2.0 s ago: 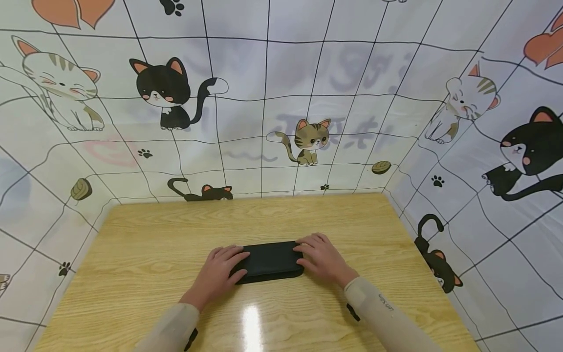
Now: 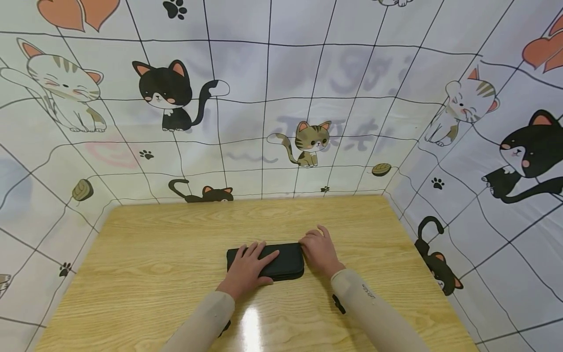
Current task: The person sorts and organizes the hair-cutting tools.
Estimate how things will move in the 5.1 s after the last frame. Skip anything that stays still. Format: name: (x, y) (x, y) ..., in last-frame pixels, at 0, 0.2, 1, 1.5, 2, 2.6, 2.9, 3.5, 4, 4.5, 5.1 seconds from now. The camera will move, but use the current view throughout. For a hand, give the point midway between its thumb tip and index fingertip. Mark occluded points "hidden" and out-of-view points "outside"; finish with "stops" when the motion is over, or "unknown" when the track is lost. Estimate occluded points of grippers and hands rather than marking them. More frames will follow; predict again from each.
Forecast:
black zippered tool case: (266, 263) (266, 263) (265, 263) (265, 263) (265, 262) (265, 263) (265, 263) (265, 259) (263, 254) (263, 251) (263, 247)

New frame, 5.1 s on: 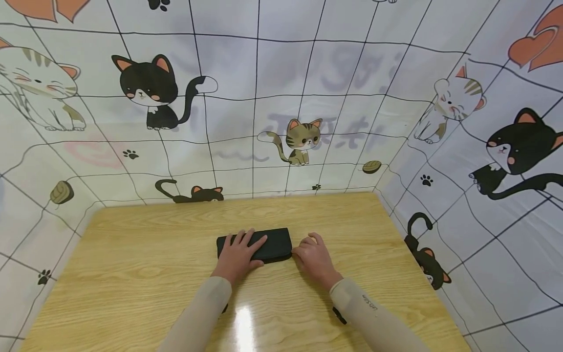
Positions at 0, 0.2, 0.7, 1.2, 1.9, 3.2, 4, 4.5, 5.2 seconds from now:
black zippered tool case: (254, 247) (254, 247) (254, 248) (255, 248) (256, 251) (266, 260) stops

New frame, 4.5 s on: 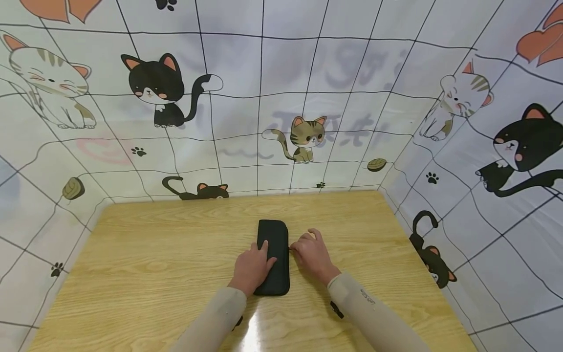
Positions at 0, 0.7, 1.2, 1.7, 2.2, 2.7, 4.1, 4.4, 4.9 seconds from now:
left hand: (275, 251) (273, 252) (274, 261) (270, 267) (269, 270) (270, 269) (273, 264) stops
right hand: (295, 249) (294, 250) (294, 249) (293, 248) (286, 242) (288, 243) (294, 251) (296, 255) (299, 259)

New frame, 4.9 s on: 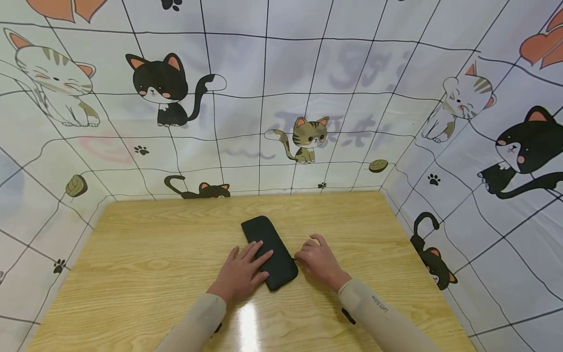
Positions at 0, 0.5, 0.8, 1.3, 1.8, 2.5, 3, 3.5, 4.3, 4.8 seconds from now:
right hand: (300, 259) (300, 260) (304, 263) (303, 270) (301, 276) (296, 284) (293, 286) (293, 285) (285, 289) (281, 291)

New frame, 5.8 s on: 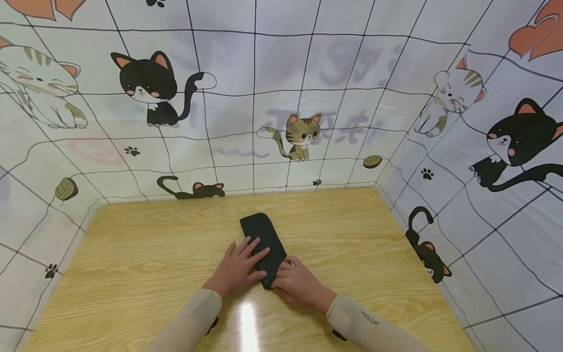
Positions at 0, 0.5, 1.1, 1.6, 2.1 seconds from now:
left hand: (270, 261) (274, 258) (272, 258) (277, 253) (280, 255)
right hand: (276, 289) (279, 289) (270, 291) (288, 276) (313, 253)

